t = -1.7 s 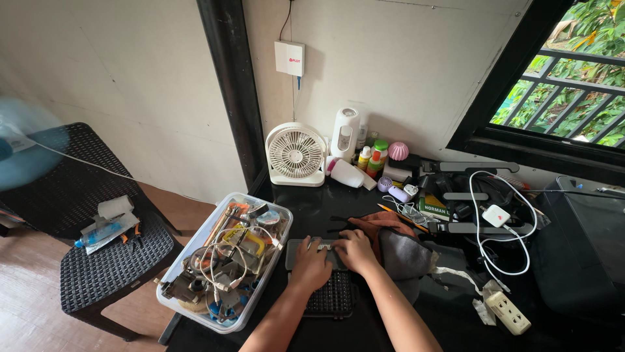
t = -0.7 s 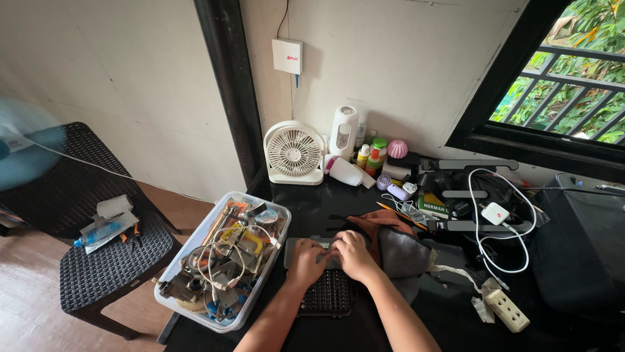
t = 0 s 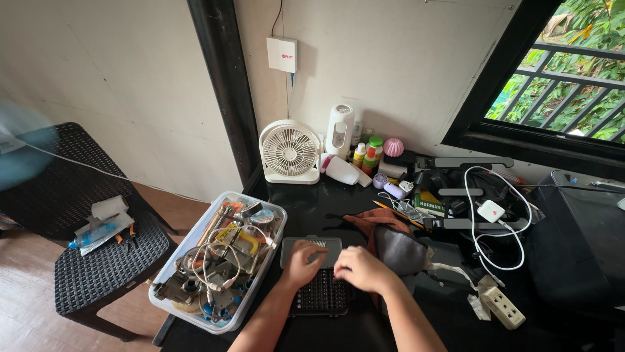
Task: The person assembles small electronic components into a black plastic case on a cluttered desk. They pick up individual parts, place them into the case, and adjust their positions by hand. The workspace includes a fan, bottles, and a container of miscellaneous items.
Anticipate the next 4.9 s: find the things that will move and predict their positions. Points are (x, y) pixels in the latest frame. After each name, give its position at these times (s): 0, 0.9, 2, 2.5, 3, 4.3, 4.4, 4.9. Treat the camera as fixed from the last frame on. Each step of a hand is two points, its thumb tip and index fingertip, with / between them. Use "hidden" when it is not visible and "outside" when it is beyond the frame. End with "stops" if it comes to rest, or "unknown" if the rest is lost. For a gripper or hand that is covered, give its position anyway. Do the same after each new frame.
left hand: (323, 256)/(325, 251) (323, 271)/(328, 262) (323, 257)/(325, 249) (317, 249)/(322, 245) (322, 250)/(328, 244) stops
right hand: (338, 277)/(339, 275) (337, 290)/(341, 291) (350, 284)/(345, 279) (340, 254)/(332, 240) (339, 253)/(334, 240) stops

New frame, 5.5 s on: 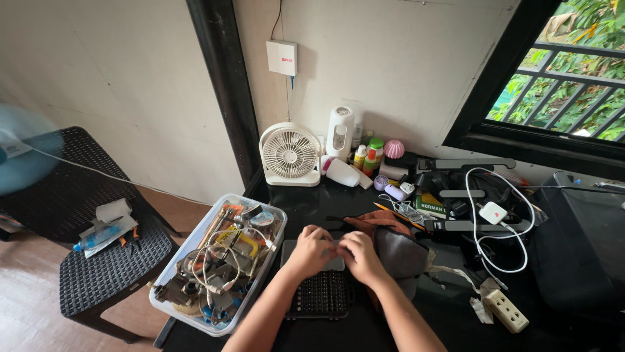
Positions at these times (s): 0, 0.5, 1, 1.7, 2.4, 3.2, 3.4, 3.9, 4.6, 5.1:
small silver screwdriver bit: (335, 246) (328, 285) (329, 286) (331, 285) hidden hidden hidden hidden hidden hidden
left hand: (335, 255)/(333, 248) (320, 294)/(323, 283) (323, 298)/(323, 287) (315, 297)/(327, 289) (323, 311)/(336, 293) (314, 278)/(322, 259) (313, 261)/(316, 246) (315, 255)/(321, 244) (324, 246)/(323, 243) (327, 248)/(325, 245)
right hand: (339, 251)/(341, 246) (333, 297)/(333, 293) (335, 292)/(336, 290) (339, 294)/(337, 289) (345, 278)/(338, 272) (332, 255)/(327, 245) (334, 253)/(326, 243) (334, 255)/(328, 244) (337, 257)/(331, 243) (337, 251)/(337, 246)

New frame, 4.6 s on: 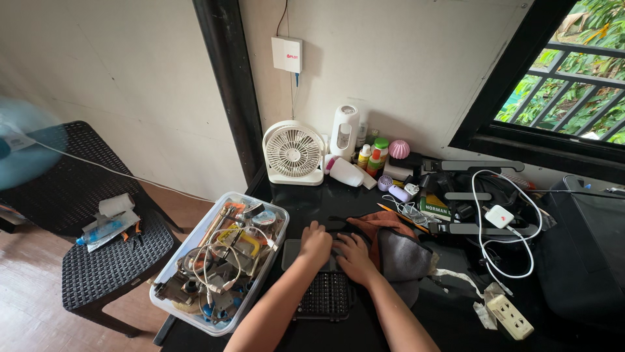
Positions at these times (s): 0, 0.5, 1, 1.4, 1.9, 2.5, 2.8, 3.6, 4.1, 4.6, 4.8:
small silver screwdriver bit: hidden (331, 245) (328, 289) (331, 298) (331, 303) hidden hidden hidden hidden hidden hidden
left hand: (325, 247)/(324, 244) (328, 250)/(326, 246) (319, 300)/(318, 294) (324, 314)/(320, 308) (322, 320)/(318, 313) (326, 336)/(329, 314) (329, 340)/(329, 310) (322, 301)/(322, 280) (314, 259)/(321, 248) stops
right hand: (338, 258)/(332, 244) (338, 253)/(339, 247) (333, 294)/(334, 291) (334, 297)/(336, 293) (335, 309)/(338, 306) (344, 297)/(339, 292) (343, 298)/(339, 293) (342, 284)/(337, 275) (331, 250)/(329, 246) (327, 254)/(325, 245) (328, 255)/(328, 248)

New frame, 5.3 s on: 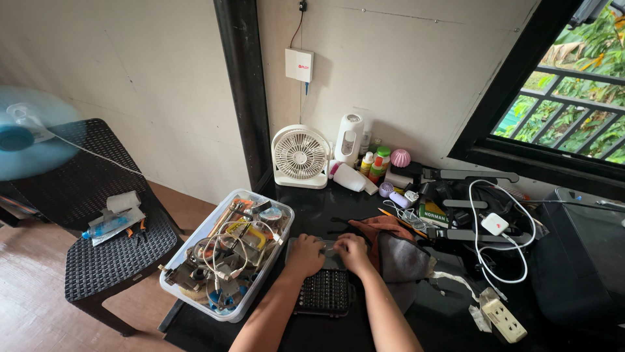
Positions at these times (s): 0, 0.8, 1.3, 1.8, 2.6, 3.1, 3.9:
small silver screwdriver bit: (331, 248) (335, 295) (330, 306) hidden hidden hidden hidden
left hand: (321, 255)/(323, 244) (318, 252)/(320, 240) (315, 291)/(323, 281) (325, 332)/(333, 307) (331, 335)/(336, 305) (317, 275)/(323, 263) (320, 255)/(323, 248)
right hand: (335, 247)/(336, 246) (334, 298)/(338, 294) (331, 309)/(334, 304) (346, 303)/(343, 295) (344, 305)/(342, 299) (345, 271)/(346, 266) (328, 248)/(324, 243)

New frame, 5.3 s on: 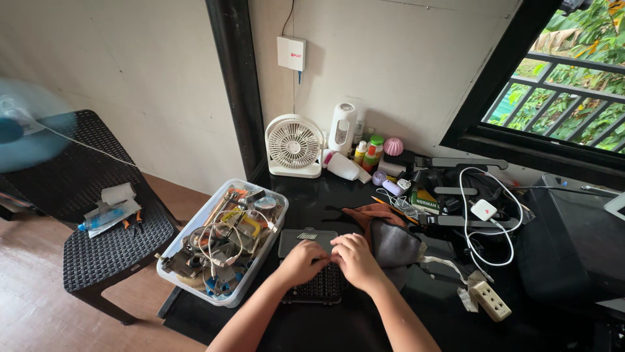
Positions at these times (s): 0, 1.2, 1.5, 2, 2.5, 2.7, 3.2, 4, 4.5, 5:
small silver screwdriver bit: (331, 256) (326, 288) (326, 290) hidden hidden hidden hidden hidden hidden hidden
left hand: (327, 263)/(326, 258) (314, 299)/(322, 292) (314, 299)/(321, 291) (323, 313)/(330, 289) (314, 276)/(315, 256) (304, 241)/(315, 231) (307, 242)/(314, 237) (316, 242)/(314, 238) stops
right hand: (334, 260)/(335, 255) (330, 291)/(332, 286) (328, 293)/(330, 290) (342, 283)/(340, 277) (339, 260)/(338, 256) (330, 243)/(325, 238) (323, 240)/(319, 233) (325, 238)/(325, 234) (327, 255)/(329, 252) (325, 261)/(326, 258)

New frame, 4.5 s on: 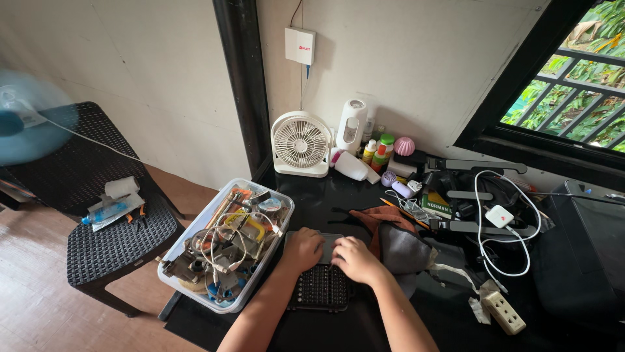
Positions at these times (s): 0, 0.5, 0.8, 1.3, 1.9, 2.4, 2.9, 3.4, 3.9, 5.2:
small silver screwdriver bit: hidden hidden hidden hidden hidden hidden hidden hidden (331, 238) (328, 263)
left hand: (321, 246)/(322, 242) (318, 251)/(323, 245) (314, 268)/(325, 257) (337, 301)/(334, 259) (315, 244)/(320, 235) (318, 238)/(317, 236) (319, 240)/(318, 237) (321, 239)/(319, 238) (326, 243)/(327, 240) (320, 249)/(322, 246)
right hand: (333, 262)/(336, 258) (331, 268)/(332, 264) (335, 263)/(335, 258) (340, 257)/(339, 253) (334, 247)/(335, 241) (334, 247)/(335, 241) (333, 248)/(333, 243) (333, 248)/(333, 242) (335, 242)/(336, 238) (331, 270)/(333, 266)

